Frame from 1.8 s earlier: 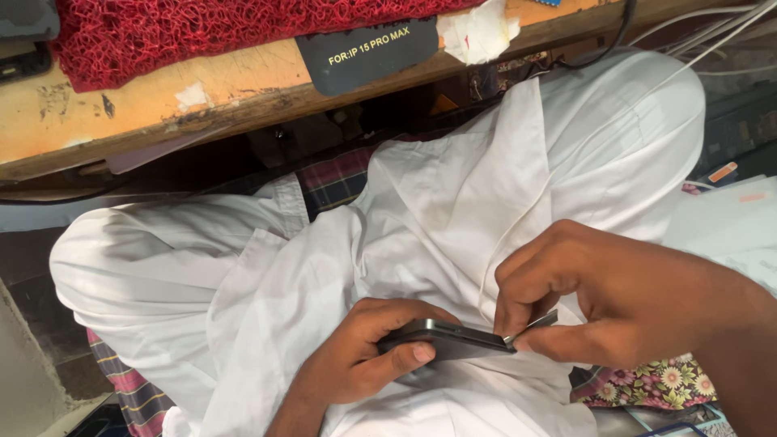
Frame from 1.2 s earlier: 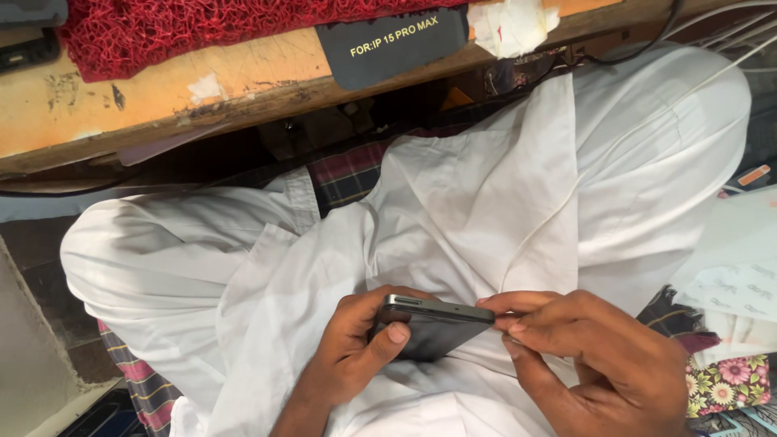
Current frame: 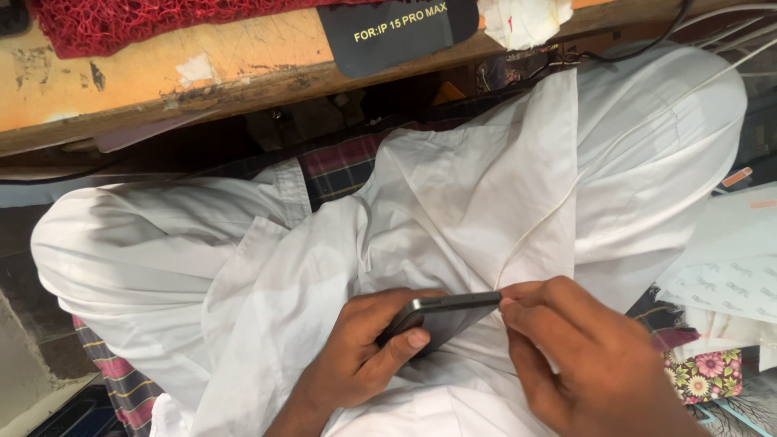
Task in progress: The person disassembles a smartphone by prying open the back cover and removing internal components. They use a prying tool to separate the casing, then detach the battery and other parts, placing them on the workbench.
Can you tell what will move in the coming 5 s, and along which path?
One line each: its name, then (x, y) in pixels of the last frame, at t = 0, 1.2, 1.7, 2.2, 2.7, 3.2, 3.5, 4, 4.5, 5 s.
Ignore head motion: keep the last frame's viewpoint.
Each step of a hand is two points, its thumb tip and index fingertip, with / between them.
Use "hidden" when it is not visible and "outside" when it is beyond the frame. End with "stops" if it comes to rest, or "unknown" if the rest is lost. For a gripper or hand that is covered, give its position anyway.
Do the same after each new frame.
black smartphone: (439, 318) (490, 330) (504, 350) (503, 325) (506, 326) (510, 346) (477, 331) (483, 336) (484, 364) (446, 351)
thin metal prying blade: hidden hidden (619, 337) (615, 323) (612, 310) (614, 328) (606, 333) (593, 340) (580, 347) hidden
left hand: (423, 336)/(443, 304) (488, 347)/(489, 322) (478, 362)/(503, 328) (489, 338)/(502, 313) (490, 332)/(496, 316) (501, 361)/(514, 328) (445, 332)/(520, 295) (449, 331)/(515, 303) (438, 365)/(519, 349) (386, 347)/(487, 333)
right hand: (512, 335)/(507, 312) (583, 332)/(567, 310) (599, 368)/(598, 359) (590, 334)/(577, 306) (597, 332)/(590, 328) (600, 368)/(596, 362) (568, 333)/(568, 310) (565, 364)/(542, 309) (577, 379)/(561, 379) (518, 351)/(526, 336)

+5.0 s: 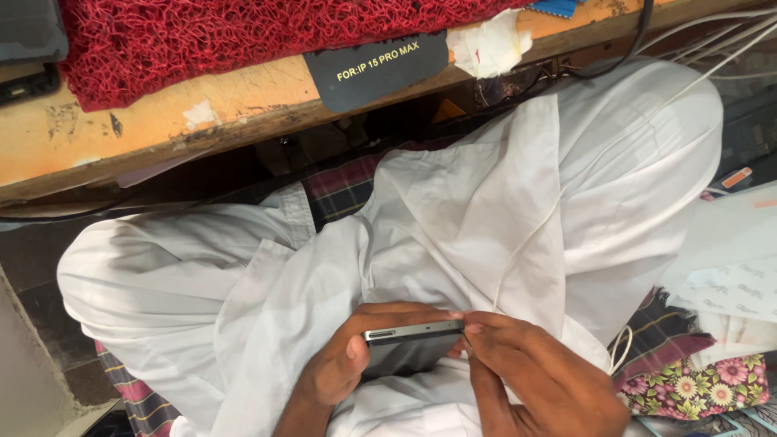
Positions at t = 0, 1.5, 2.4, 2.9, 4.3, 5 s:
black smartphone: (410, 346) (407, 372) (436, 355) (451, 370) (449, 361) (476, 343)
left hand: (354, 343)/(453, 331) (343, 368)/(444, 357) (395, 367)/(479, 340) (406, 381)/(483, 353) (397, 373)/(478, 350) (445, 353)/(502, 328)
right hand: (475, 346)/(476, 332) (472, 378)/(475, 370) (505, 364)/(489, 339) (524, 395)/(511, 378) (509, 364)/(504, 351) (550, 364)/(540, 354)

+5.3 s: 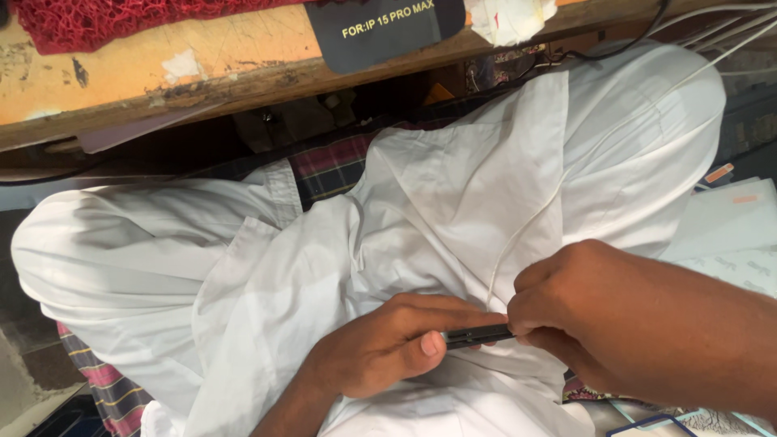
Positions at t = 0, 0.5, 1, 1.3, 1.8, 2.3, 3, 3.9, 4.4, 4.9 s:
black smartphone: (474, 336) (470, 345) (454, 339) (455, 338) (470, 333) (470, 325) (465, 349) (449, 339) (451, 340) (470, 336)
left hand: (437, 337)/(501, 322) (434, 338)/(496, 338) (405, 318)/(483, 329) (405, 316)/(484, 329) (433, 325)/(492, 326) (437, 319)/(491, 320) (425, 331)/(490, 343) (403, 319)/(478, 330) (405, 322)/(480, 330) (435, 331)/(492, 325)
right hand: (543, 356)/(542, 357) (539, 370)/(535, 367) (531, 360)/(519, 341) (514, 362)/(513, 344) (529, 356)/(522, 332) (525, 349)/(512, 316) (532, 368)/(519, 351) (503, 354)/(513, 335) (501, 354)/(512, 333) (526, 361)/(519, 331)

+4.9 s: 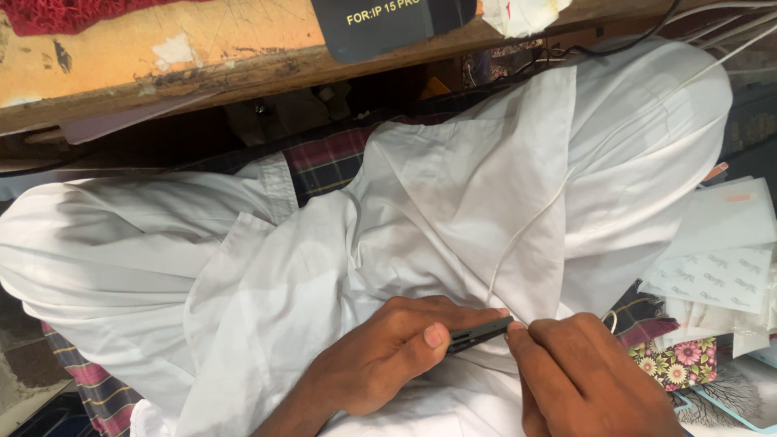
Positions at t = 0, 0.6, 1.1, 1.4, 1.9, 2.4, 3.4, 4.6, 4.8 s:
black smartphone: (476, 335) (484, 343) (472, 332) (487, 349) (475, 362) (403, 339) (368, 364) (376, 369) (377, 386)
left hand: (442, 332)/(496, 323) (452, 329)/(503, 334) (440, 310)/(497, 328) (465, 338)/(511, 340) (448, 341)/(491, 354) (365, 319)/(440, 318) (309, 346)/(414, 345) (325, 368)/(415, 345) (319, 387)/(412, 364)
right hand: (530, 360)/(523, 329) (540, 371)/(536, 360) (537, 360)/(527, 338) (537, 377)/(516, 346) (525, 384)/(523, 378) (476, 346)/(465, 323) (435, 375)/(428, 369) (446, 382)/(437, 374) (448, 391)/(457, 383)

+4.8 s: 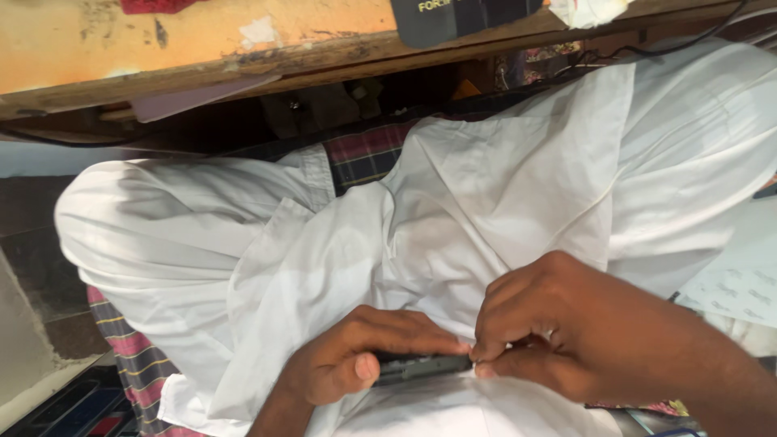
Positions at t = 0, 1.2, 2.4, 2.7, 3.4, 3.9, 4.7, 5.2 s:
black smartphone: (419, 367) (414, 323) (450, 312) (453, 328) (458, 314) (469, 316) (453, 283) (443, 312)
thin metal prying blade: hidden outside outside outside outside outside outside (694, 82)
left hand: (367, 360)/(450, 351) (327, 247)/(455, 253) (417, 275)/(482, 235) (429, 295)/(486, 243) (415, 347)/(460, 244) (434, 333)/(449, 270) (394, 219)/(461, 235) (397, 266)/(453, 274)
right hand: (486, 379)/(495, 373) outside (434, 345)/(451, 272) (433, 354)/(451, 289) (453, 347)/(468, 287) (454, 351)/(487, 284) outside (606, 58)/(637, 9)

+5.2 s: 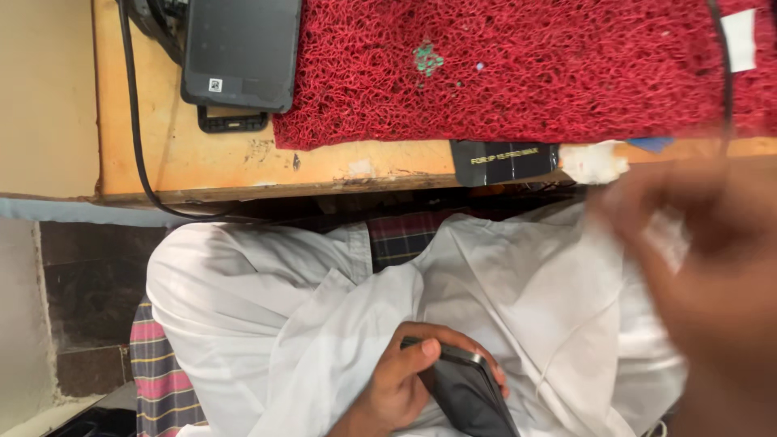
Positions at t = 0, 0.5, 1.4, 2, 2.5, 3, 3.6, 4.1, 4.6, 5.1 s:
black smartphone: (467, 391) (457, 379) (450, 369) (454, 371) (463, 374) (475, 373) (469, 370) (470, 371) (468, 368) (481, 376)
thin metal prying blade: (665, 237) hidden hidden hidden (503, 387) hidden hidden hidden hidden (513, 396)
left hand: (430, 344)/(478, 357) (410, 342)/(458, 350) (419, 340)/(466, 345) (420, 347)/(469, 351) (420, 343)/(475, 364) (428, 339)/(477, 355) (426, 337)/(476, 352) (426, 337)/(475, 351) (419, 334)/(467, 344) (430, 330)/(475, 355)
right hand: (602, 211)/(621, 186) (487, 396)/(495, 383) (483, 382)/(489, 368) (485, 396)/(485, 379) (499, 401)/(503, 396) (510, 400)/(518, 391) (507, 398)/(515, 393) (505, 398)/(515, 394) (496, 402)/(500, 387) (513, 411)/(509, 404)

